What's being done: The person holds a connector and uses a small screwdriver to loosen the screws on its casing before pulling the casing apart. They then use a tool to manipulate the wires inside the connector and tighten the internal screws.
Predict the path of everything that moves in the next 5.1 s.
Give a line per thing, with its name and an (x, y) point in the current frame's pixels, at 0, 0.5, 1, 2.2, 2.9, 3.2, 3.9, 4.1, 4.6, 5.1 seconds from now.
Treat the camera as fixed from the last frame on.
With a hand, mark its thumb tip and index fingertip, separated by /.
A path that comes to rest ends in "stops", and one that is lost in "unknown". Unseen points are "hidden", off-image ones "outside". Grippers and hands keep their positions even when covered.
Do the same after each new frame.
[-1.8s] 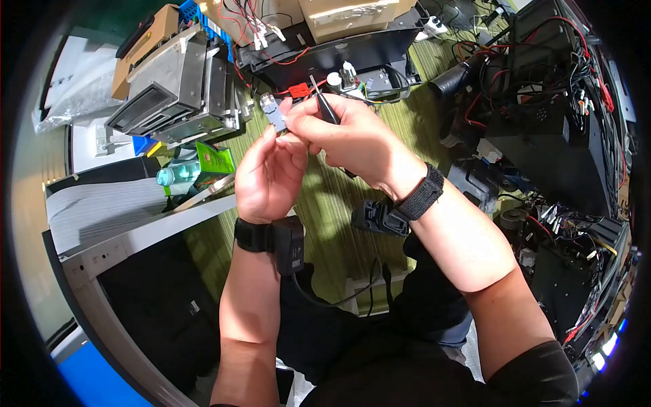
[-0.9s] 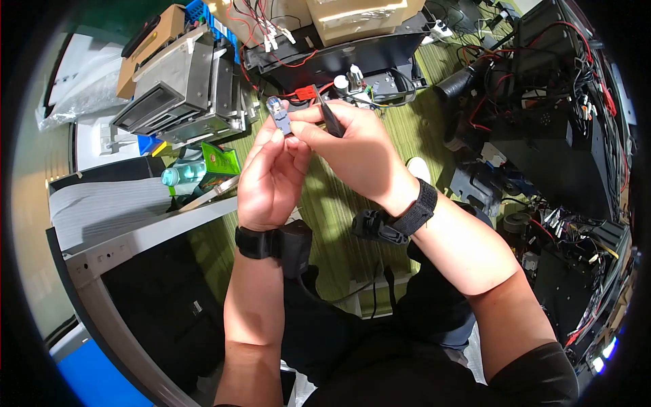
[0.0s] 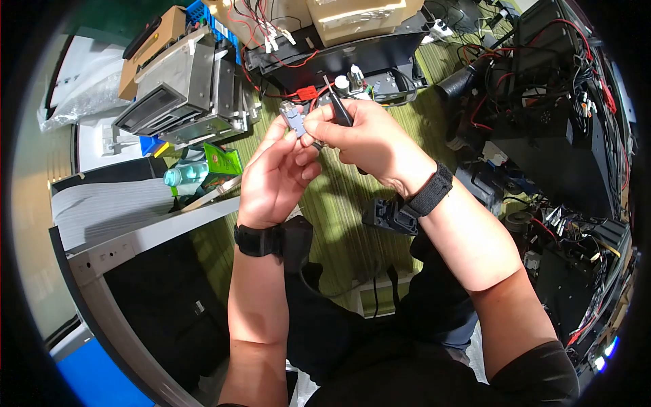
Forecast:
small black screwdriver: (343, 115) (338, 113) (332, 117) (328, 120) (328, 123) (331, 120) (334, 120) (338, 117) stops
left hand: (290, 135)/(298, 110) (284, 133)/(294, 108) (281, 131)/(287, 105) stops
right hand: (311, 124)/(309, 135) (309, 122)/(306, 126) (304, 131)/(303, 126) (310, 128)/(310, 125) (311, 130)/(313, 123) (311, 132)/(310, 128) (312, 139)/(317, 131) (309, 131)/(311, 131) stops

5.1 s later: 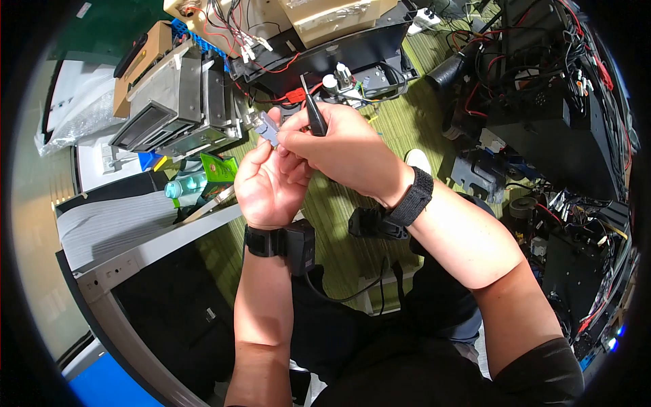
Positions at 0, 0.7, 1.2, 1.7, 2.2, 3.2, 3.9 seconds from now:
gray cable connector: (267, 128) (272, 124) (274, 120) (273, 120) (275, 120) (277, 118) (280, 115)
small black screwdriver: (316, 122) (321, 119) (326, 119) (327, 119) (328, 120) stops
left hand: (259, 141)/(274, 113) (258, 140)/(274, 109) (261, 136)/(277, 105) (265, 135)/(279, 105) (268, 133)/(278, 106) (270, 133)/(285, 103) (272, 128)/(286, 102)
right hand: (290, 140)/(283, 148) (290, 135)/(281, 136) (299, 134)/(284, 138) (291, 127)/(282, 129) (297, 128)/(286, 128) (299, 129)/(288, 129) (300, 125)/(291, 127)

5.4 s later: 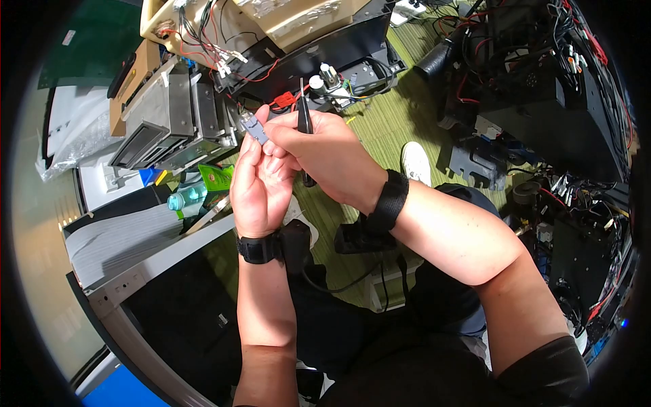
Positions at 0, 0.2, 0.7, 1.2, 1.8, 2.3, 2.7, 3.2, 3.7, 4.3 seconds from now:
gray cable connector: (254, 128) (253, 129) (252, 128) (253, 129) (253, 131) (251, 131) (231, 135) (241, 135) (249, 130) (241, 134)
small black screwdriver: (305, 125) (305, 126) (304, 126) (304, 128) (302, 128) (299, 127) (286, 137) (268, 152) (279, 147) (295, 133)
left hand: (249, 141)/(265, 110) (247, 141)/(265, 111) (248, 141)/(264, 112) (247, 142)/(262, 114) (245, 141)/(263, 114) (246, 144)/(261, 112) (228, 147)/(238, 112) (236, 150)/(247, 112) (252, 142)/(251, 107) (237, 147)/(248, 110)
right hand: (271, 132)/(265, 136) (272, 132)/(267, 136) (272, 136)/(269, 137) (270, 139)/(265, 138) (270, 142)/(268, 139) (266, 147)/(266, 146) (266, 148)/(274, 170) (270, 157)/(285, 185) (277, 152)/(290, 166) (272, 142)/(271, 142)

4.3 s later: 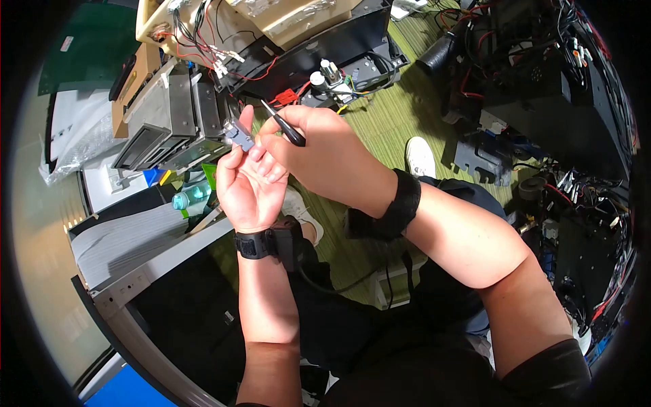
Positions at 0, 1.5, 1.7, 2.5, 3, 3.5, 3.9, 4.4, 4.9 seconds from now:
gray cable connector: (239, 135) (248, 133) (252, 133) (251, 131) (256, 133) (256, 132) (257, 134) (255, 133) (248, 136)
small black screwdriver: (292, 133) (287, 123) (288, 123) (288, 122) (284, 133) (293, 120) (285, 132) (292, 120) (288, 127)
left hand: (235, 148)/(245, 111) (240, 144)/(259, 132) (242, 145)/(262, 130) (242, 144)/(261, 134) (248, 146)/(264, 126) (248, 144)/(268, 121) (247, 146)/(265, 126) (245, 145)/(264, 138) (238, 148)/(261, 131)
right hand: (268, 143)/(268, 142) (272, 136)/(272, 124) (270, 137)/(272, 128) (269, 137)/(276, 132) (272, 139)/(280, 131) (271, 133)/(280, 136) (272, 138)/(285, 135) (269, 130)/(282, 134) (271, 139)/(276, 133)

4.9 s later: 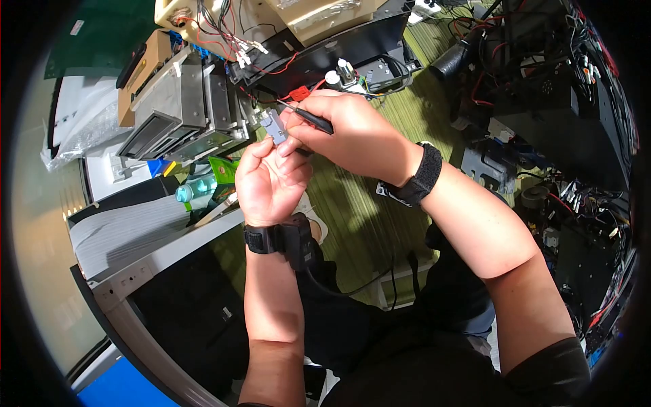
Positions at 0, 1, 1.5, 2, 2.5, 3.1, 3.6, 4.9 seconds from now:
small black screwdriver: (316, 121) (312, 120) (303, 137) (312, 124) stops
left hand: (260, 139)/(286, 124) (263, 142)/(286, 111) (261, 141)/(280, 118) (259, 140)/(280, 110) stops
right hand: (299, 131)/(303, 127) (294, 137)/(292, 135) (294, 142)/(291, 131) (295, 135)/(289, 128) (298, 138)/(291, 131) (297, 141)/(288, 133) (294, 143)/(290, 136) (289, 149)/(287, 138)

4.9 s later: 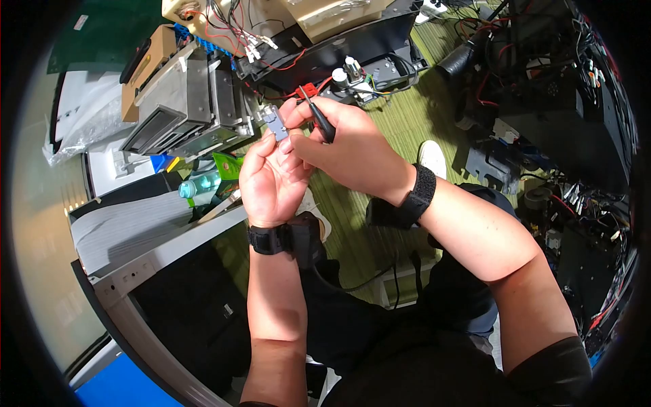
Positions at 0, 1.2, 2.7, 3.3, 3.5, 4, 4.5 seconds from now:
left hand: (265, 136)/(290, 106) (269, 136)/(288, 110) (266, 134)/(286, 104) (267, 135)/(286, 108) (266, 135)/(284, 126) (273, 136)/(291, 110) (270, 135)/(286, 114)
right hand: (300, 144)/(298, 133) (293, 143)/(295, 125) (296, 136)/(296, 133) (298, 138)/(293, 121) (301, 138)/(296, 118) (300, 136)/(294, 115) (298, 135)/(288, 115)

